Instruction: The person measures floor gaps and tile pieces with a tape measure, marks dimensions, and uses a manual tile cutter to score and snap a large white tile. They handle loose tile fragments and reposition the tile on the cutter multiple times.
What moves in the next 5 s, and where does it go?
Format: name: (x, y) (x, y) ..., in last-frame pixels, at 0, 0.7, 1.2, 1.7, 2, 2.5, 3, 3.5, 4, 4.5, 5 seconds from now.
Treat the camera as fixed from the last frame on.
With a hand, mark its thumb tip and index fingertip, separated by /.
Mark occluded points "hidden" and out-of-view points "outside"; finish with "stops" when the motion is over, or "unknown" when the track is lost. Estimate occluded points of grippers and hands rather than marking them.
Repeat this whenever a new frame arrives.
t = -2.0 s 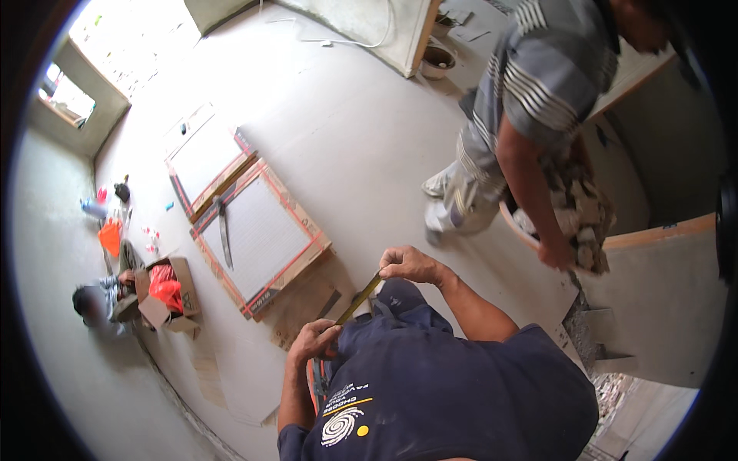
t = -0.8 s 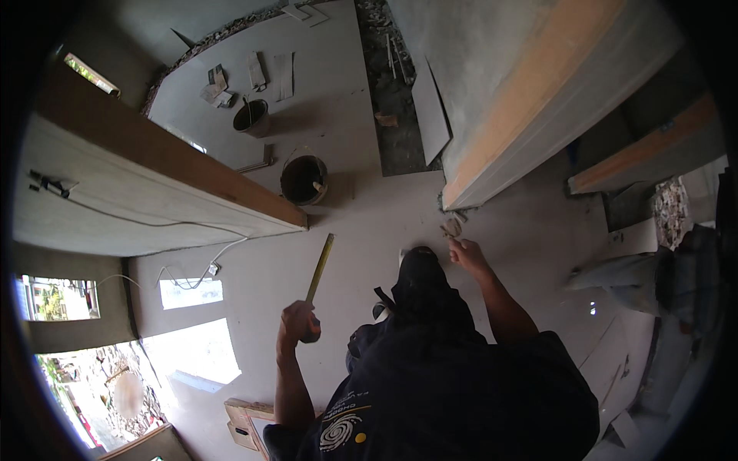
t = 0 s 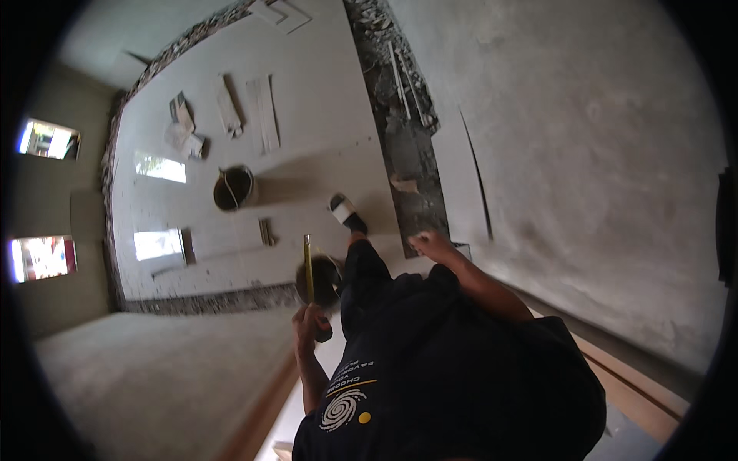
orange and black tape measure with yellow blade: (322, 330) (292, 78) (333, 70) (325, 88) stops
left hand: (311, 306)/(317, 310) (302, 64)/(303, 72) (342, 65)/(341, 70) (330, 87)/(328, 91) stops
right hand: (413, 239)/(417, 245) (340, 68)/(340, 79) (356, 62)/(353, 68) (403, 74)/(400, 78) (403, 74)/(401, 78) (382, 75)/(380, 81) (367, 77)/(366, 81) stops

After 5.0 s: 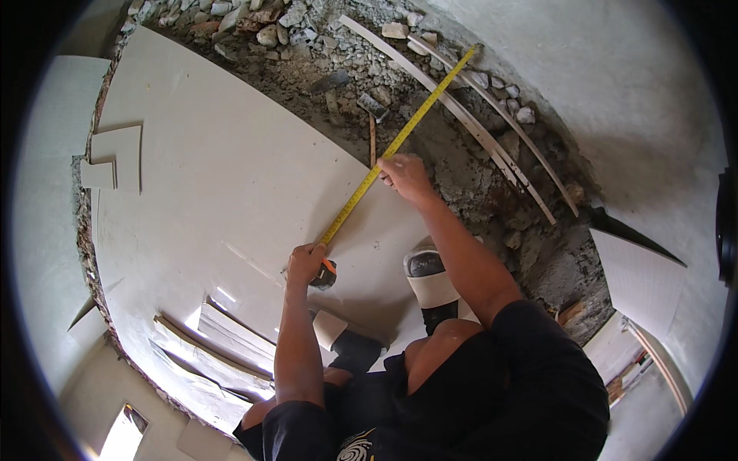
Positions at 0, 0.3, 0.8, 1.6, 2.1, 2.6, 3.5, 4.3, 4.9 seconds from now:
orange and black tape measure with yellow blade: (324, 273) (324, 273) (323, 273) (323, 273) (337, 322) (439, 377) (464, 368) (450, 350) (447, 350)
left hand: (321, 245)/(319, 257) (321, 245)/(319, 257) (319, 246)/(319, 258) (319, 248)/(319, 257) (325, 289)/(325, 299) (426, 353)/(423, 359) (461, 347)/(454, 349) (440, 331)/(431, 329) (437, 329)/(428, 328)
right hand: (379, 162)/(381, 170) (379, 162)/(380, 170) (375, 163)/(378, 174) (375, 163)/(376, 171) (372, 205)/(376, 209) (501, 317)/(500, 318) (650, 320)/(654, 323) (663, 310)/(668, 313) (662, 321)/(667, 315)

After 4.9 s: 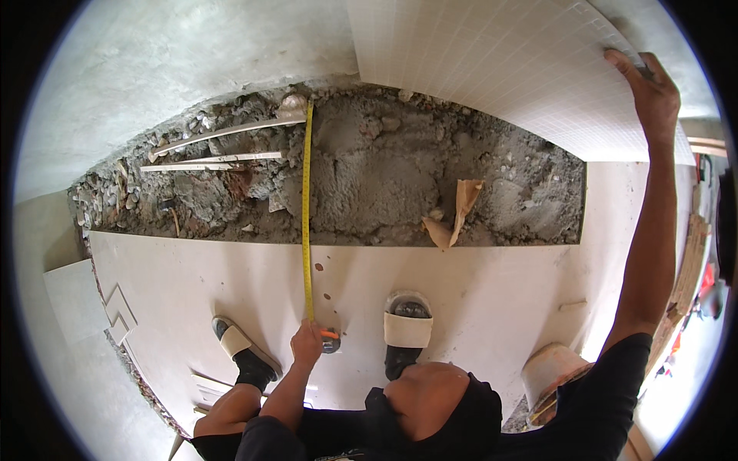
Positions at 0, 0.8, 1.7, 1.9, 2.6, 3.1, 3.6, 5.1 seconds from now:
orange and black tape measure with yellow blade: (329, 341) (334, 344) (345, 350) (345, 345) (338, 350) (338, 350) (338, 350) (357, 311)
large white tile with grid-patterned back: (519, 63) hidden (531, 105) (523, 100) (521, 92) (597, 64) (557, 85) (508, 116)
left hand: (315, 324)/(311, 326) (320, 327)/(320, 329) (332, 332)/(335, 334) (331, 330)/(330, 333) (370, 176)/(343, 157) unknown

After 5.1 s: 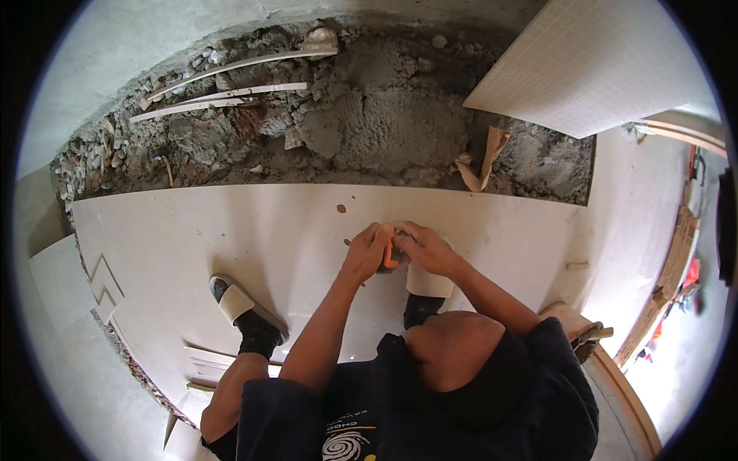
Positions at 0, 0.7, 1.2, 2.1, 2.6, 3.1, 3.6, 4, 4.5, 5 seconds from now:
orange and black tape measure with yellow blade: (390, 255) (385, 270) (397, 269) (400, 255) stops
left hand: (394, 232)/(390, 239) (381, 247)/(387, 256) (390, 242)/(389, 256) (388, 233)/(385, 255) (388, 227)/(387, 249) (386, 230)/(385, 253) stops
right hand: (394, 243)/(390, 231) (407, 85)/(404, 93) (386, 146)/(391, 160) (387, 127)/(392, 137) (387, 120)/(392, 130) (386, 124)/(391, 134) (386, 127)/(391, 134) (386, 128)/(392, 135) stops

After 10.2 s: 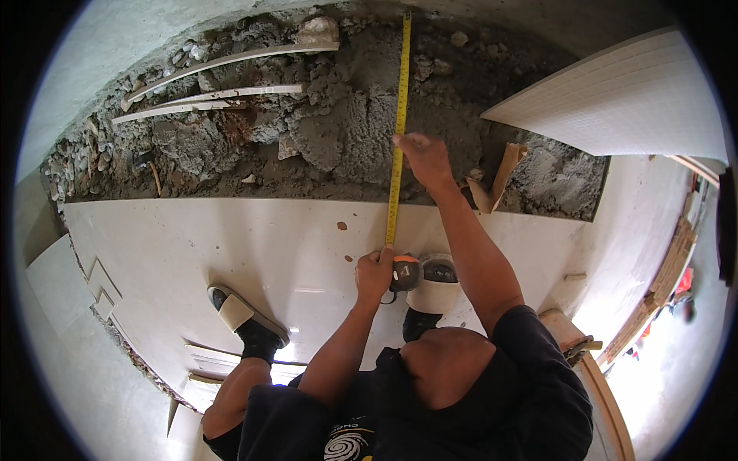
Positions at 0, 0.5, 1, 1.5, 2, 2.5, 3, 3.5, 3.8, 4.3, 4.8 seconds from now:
orange and black tape measure with yellow blade: (404, 273) (404, 271) (389, 283) (168, 303) (188, 259) (186, 244) stops
left hand: (389, 247)/(387, 267) (390, 245)/(387, 263) (379, 261)/(374, 264) (173, 270)/(185, 276) (178, 236)/(187, 244) (171, 222)/(182, 230) stops
right hand: (397, 138)/(401, 150) (398, 136)/(402, 146) (381, 155)/(388, 169) (120, 204)/(138, 200) (163, 159)/(175, 163) (164, 153)/(175, 156) (167, 166)/(175, 170) (167, 160)/(174, 164) (165, 166)/(174, 170) (167, 178)/(177, 184) (165, 180)/(178, 187)

